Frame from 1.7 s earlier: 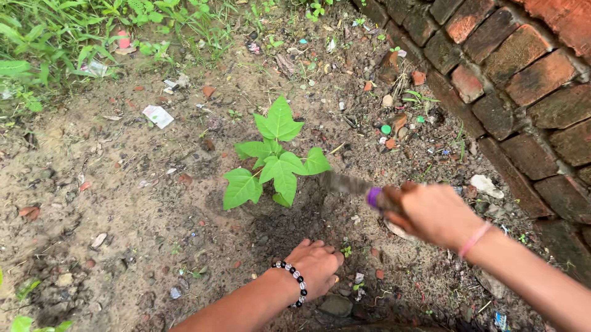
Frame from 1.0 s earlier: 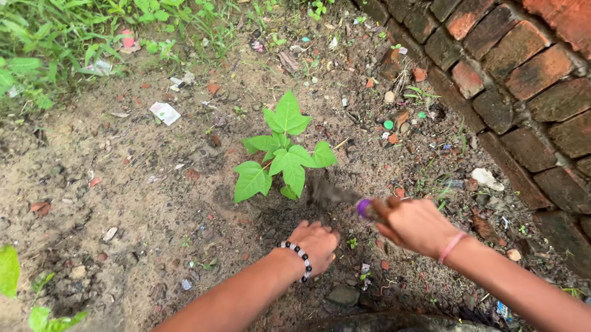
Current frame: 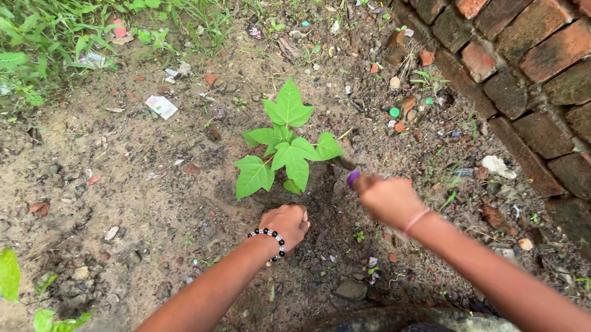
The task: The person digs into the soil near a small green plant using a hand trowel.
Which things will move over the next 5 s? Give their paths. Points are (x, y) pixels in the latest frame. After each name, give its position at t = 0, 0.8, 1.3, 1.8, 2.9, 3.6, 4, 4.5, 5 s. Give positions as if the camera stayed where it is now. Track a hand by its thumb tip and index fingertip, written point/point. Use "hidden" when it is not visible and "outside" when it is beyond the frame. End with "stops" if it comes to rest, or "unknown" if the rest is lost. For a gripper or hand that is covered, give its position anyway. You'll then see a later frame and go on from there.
hand trowel with wooden handle and purple band: (354, 177) (352, 186) (371, 215) (357, 209) (351, 226) (324, 232) (349, 268) (328, 231) (379, 251)
left hand: (306, 225)/(301, 224) (292, 235)/(291, 230) (294, 238)/(293, 233) (289, 243)/(290, 238) (269, 247)/(271, 245) (271, 265)/(266, 263) (282, 263)/(275, 260) (268, 272)/(267, 270) (264, 284)/(263, 279)
right hand: (364, 187)/(364, 178) (371, 196)/(361, 180) (389, 238)/(389, 218) (369, 226)/(373, 214) (389, 246)/(349, 229) (334, 250)/(332, 231) (371, 290)/(363, 267) (339, 249)/(335, 231) (406, 258)/(399, 238)

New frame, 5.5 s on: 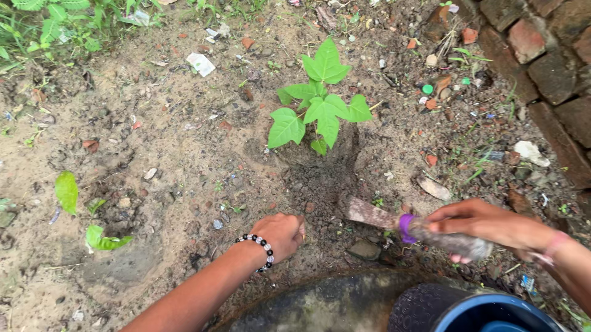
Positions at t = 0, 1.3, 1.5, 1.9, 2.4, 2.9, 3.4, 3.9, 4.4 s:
hand trowel with wooden handle and purple band: (407, 228) (431, 238) (402, 190) (362, 187) (399, 215) (405, 246) (412, 239) (416, 225) (344, 202)
left hand: (297, 236)/(297, 232) (309, 212)/(319, 180) (310, 191)/(312, 169) (310, 181)/(313, 164) (309, 191)/(310, 171) (317, 212)/(317, 200) (348, 219)/(336, 183) (314, 198)/(309, 173) (292, 200)/(290, 192)
right hand: (429, 219)/(426, 220) (444, 261)/(449, 235) (418, 215)/(424, 185) (380, 210)/(368, 194) (446, 246)/(416, 217) (441, 292)/(413, 251) (437, 273)/(435, 238) (449, 259)/(454, 229) (362, 234)/(351, 212)

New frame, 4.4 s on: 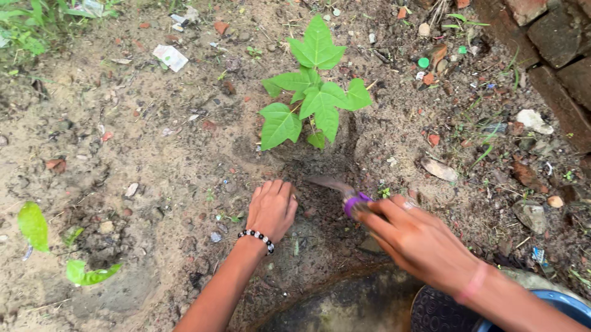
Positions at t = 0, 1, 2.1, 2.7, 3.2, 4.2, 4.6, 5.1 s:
hand trowel with wooden handle and purple band: (355, 203) (365, 195) (306, 207) (301, 223) (327, 224) (294, 200) (334, 215) (319, 188)
left hand: (293, 200)/(290, 191) (299, 203)/(296, 192) (249, 168)/(253, 167) (247, 170)/(249, 168) (244, 173)/(245, 171) (253, 171)/(257, 167) (248, 171)/(253, 167) (253, 170)/(256, 167)
right hand: (378, 237)/(364, 214) (390, 215)/(382, 183) (317, 214)/(318, 206) (311, 231)/(314, 217) (340, 228)/(342, 215) (306, 206)/(308, 198) (353, 211)/(344, 203) (331, 176)/(327, 177)

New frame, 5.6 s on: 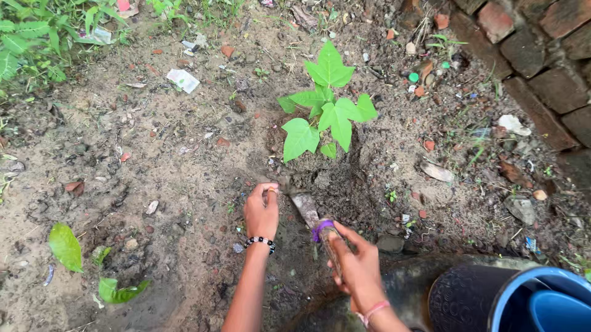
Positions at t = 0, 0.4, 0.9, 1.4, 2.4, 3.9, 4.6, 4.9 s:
hand trowel with wooden handle and purple band: (322, 230) (353, 244) (312, 223) (335, 245) (336, 193) (349, 179) (361, 244) (337, 189)
left hand: (271, 190)/(274, 187) (273, 188)/(273, 189) (259, 177)/(258, 180) (254, 182)/(256, 183) (285, 205)/(288, 181) (303, 201)/(302, 186) (296, 224)/(301, 214) (295, 193)/(298, 180)
right hand: (331, 235)/(336, 224) (365, 246)/(361, 232) (320, 223)/(321, 214) (356, 251)/(349, 236) (359, 213)/(338, 187) (357, 190)/(359, 179) (382, 278)/(382, 270) (344, 202)/(345, 195)

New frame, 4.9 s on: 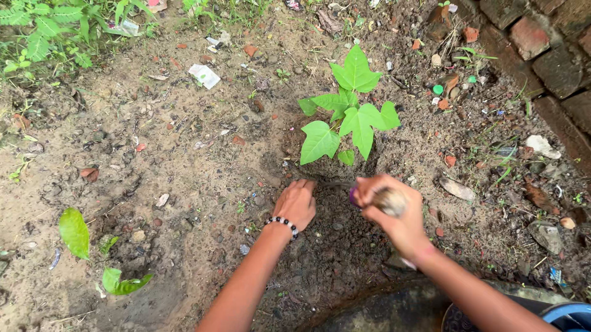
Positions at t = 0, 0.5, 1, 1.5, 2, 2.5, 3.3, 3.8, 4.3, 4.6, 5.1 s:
hand trowel with wooden handle and purple band: (356, 196) (361, 190) (363, 224) (325, 190) (348, 224) (314, 200) (345, 204) (365, 233) (339, 200) (346, 196) (353, 193)
left hand: (308, 197)/(313, 183) (312, 206)/(320, 192) (315, 212)/(322, 206) (291, 200)/(298, 178) (292, 223)/(300, 213) (280, 215)/(280, 196) (289, 227)/(288, 225) (293, 214)/(298, 199) (297, 209)/(299, 191) (299, 215)/(302, 198) (304, 214)/(306, 195)
right hand: (363, 210)/(365, 203) (373, 186)/(375, 180) (382, 242)/(381, 229) (328, 199)/(331, 191) (360, 238)/(361, 225) (317, 215)/(323, 205) (353, 220)/(354, 212) (390, 249)/(389, 238) (347, 219)/(347, 213) (356, 205)/(356, 197) (361, 205)/(361, 199)

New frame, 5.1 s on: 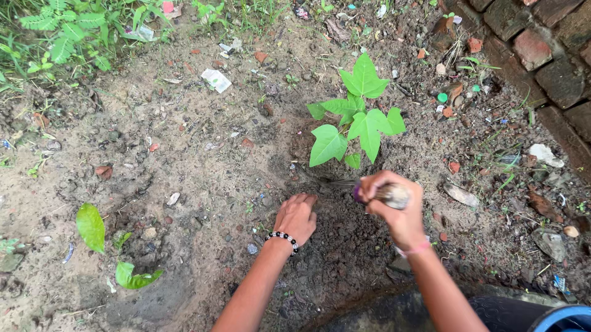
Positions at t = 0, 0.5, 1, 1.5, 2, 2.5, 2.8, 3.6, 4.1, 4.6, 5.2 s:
hand trowel with wooden handle and purple band: (361, 192) (363, 188) (366, 243) (364, 216) (391, 241) (379, 239) (383, 254) (307, 228) (292, 217) (295, 195) (279, 194)
left hand: (310, 214)/(313, 195) (316, 213)/(316, 189) (320, 241)/(324, 220) (315, 216)/(306, 204) (320, 232)/(316, 238) (292, 203)/(289, 211) (283, 199)/(281, 202) (268, 191)/(267, 192) (273, 188)/(267, 186) (269, 186)/(266, 188) (264, 178)/(260, 180)
right hand: (369, 204)/(369, 198) (381, 193)/(378, 183) (382, 270)/(384, 263) (375, 228)/(373, 222) (438, 245)/(444, 249) (407, 255)/(410, 240) (390, 270)/(406, 247) (323, 235)/(323, 234) (302, 222)/(308, 224) (306, 195)/(308, 200) (287, 195)/(292, 195)

